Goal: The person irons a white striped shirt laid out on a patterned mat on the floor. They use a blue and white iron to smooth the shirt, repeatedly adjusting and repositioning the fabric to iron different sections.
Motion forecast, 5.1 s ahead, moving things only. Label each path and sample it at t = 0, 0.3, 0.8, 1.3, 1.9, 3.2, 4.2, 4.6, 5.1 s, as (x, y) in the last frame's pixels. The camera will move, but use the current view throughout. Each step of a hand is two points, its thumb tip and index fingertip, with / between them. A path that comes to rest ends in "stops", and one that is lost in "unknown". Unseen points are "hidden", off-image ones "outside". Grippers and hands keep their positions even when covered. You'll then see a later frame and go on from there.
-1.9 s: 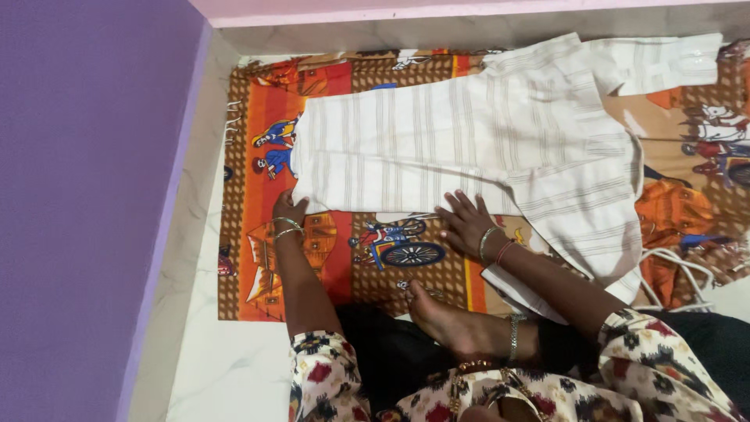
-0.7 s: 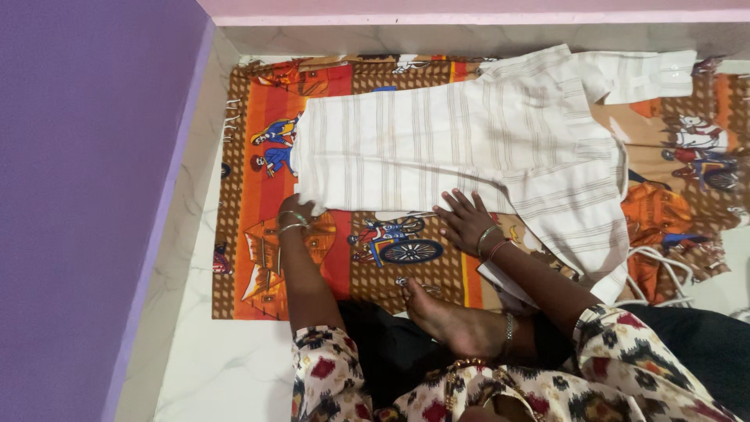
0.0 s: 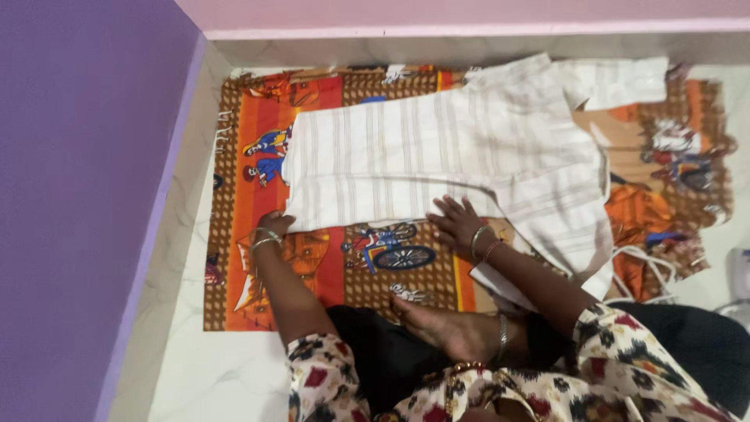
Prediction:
left hand: (294, 215)/(287, 214) (294, 209)/(285, 208) (286, 191)/(281, 195) (399, 201)/(382, 178) (456, 205)/(455, 196) (457, 206)/(444, 201) (360, 207)/(355, 211) (332, 181)/(328, 172) (316, 197)/(301, 173)
right hand: (438, 234)/(431, 212) (462, 198)/(461, 179) (464, 166)/(458, 157) (454, 207)/(462, 182) (563, 267)/(551, 254) (515, 232)/(511, 219) (543, 209)/(547, 207) (538, 210)/(541, 202) (533, 189)/(535, 176)

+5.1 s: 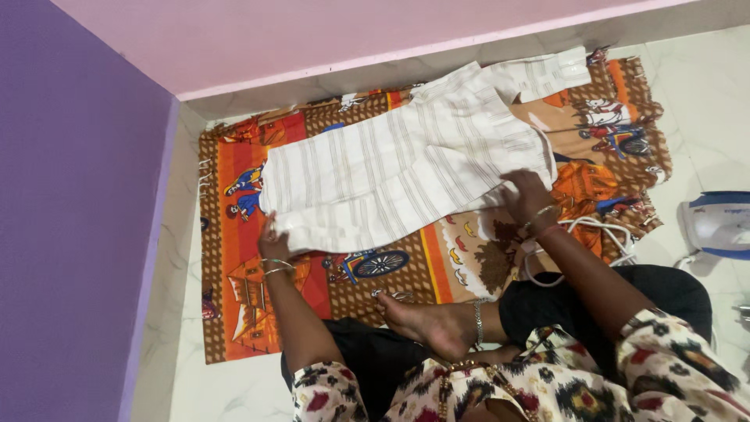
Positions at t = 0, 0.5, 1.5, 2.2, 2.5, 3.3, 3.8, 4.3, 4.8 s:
left hand: (292, 229)/(273, 208) (282, 235)/(267, 222) (396, 212)/(372, 192) (485, 194)/(478, 177) (498, 175)/(495, 170) (369, 211)/(346, 198) (390, 213)/(381, 193) (382, 217)/(372, 198) (293, 243)/(282, 245)
right hand: (500, 190)/(500, 178) (460, 208)/(462, 183) (426, 211)/(425, 184) (496, 203)/(499, 189) (490, 208)/(499, 182) (526, 177)/(522, 166) (440, 209)/(436, 191) (479, 186)/(483, 162) (479, 189)/(485, 165)

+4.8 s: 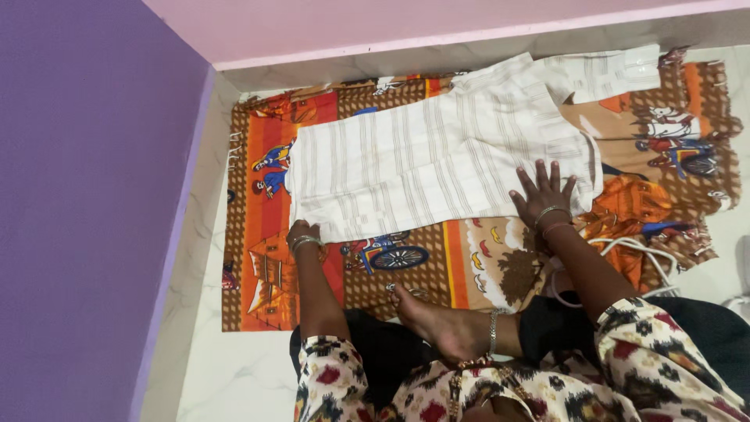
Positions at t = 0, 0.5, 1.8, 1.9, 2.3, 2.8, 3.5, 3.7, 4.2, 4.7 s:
white striped shirt: (445, 156) (446, 159) (453, 151) (456, 152) (462, 159) (470, 168) (455, 159) (449, 157) (472, 148) (459, 178)
left hand: (319, 227)/(308, 228) (319, 227)/(306, 225) (340, 231)/(338, 206) (336, 228)/(339, 206) (325, 220)/(331, 209) (371, 220)/(370, 202) (536, 212)/(534, 176) (535, 212)/(533, 176) (535, 222)/(531, 187) (388, 160)/(428, 143)
right hand: (512, 194)/(521, 169) (512, 195)/(521, 170) (550, 206)/(536, 176) (556, 206)/(539, 178) (583, 198)/(556, 183) (564, 203)/(559, 185) (622, 70)/(655, 53) (629, 73)/(665, 60) outside (432, 130)/(419, 84)

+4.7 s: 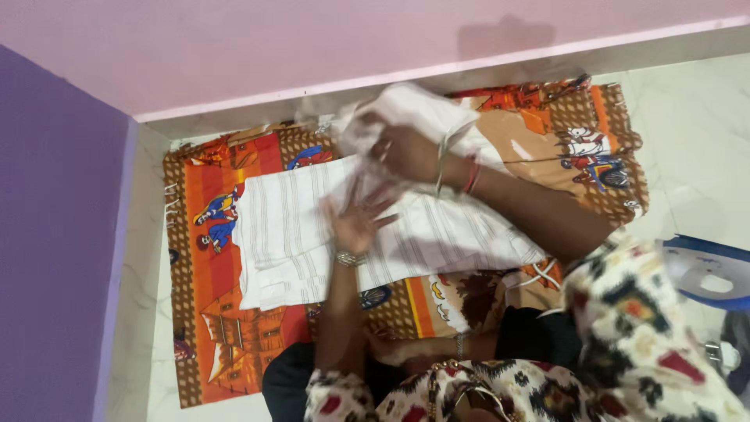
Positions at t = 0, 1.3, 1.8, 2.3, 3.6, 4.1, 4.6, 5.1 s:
white striped shirt: (398, 213) (390, 196) (409, 211) (438, 223) (398, 231) (401, 236) (398, 226) (400, 229)
left hand: (328, 202)/(365, 180) (312, 231)/(295, 201) (387, 321)/(394, 278) (463, 379)/(475, 352) (262, 196)/(255, 196) (267, 228)/(254, 218) (265, 233)/(258, 230) (258, 235)/(241, 214)
right hand: (354, 184)/(336, 139) (390, 234)/(384, 190) (437, 275)/(408, 257) (492, 363)/(474, 336) (668, 313)/(647, 313) (693, 305)/(684, 301) (640, 255)/(643, 249) (485, 163)/(494, 173)

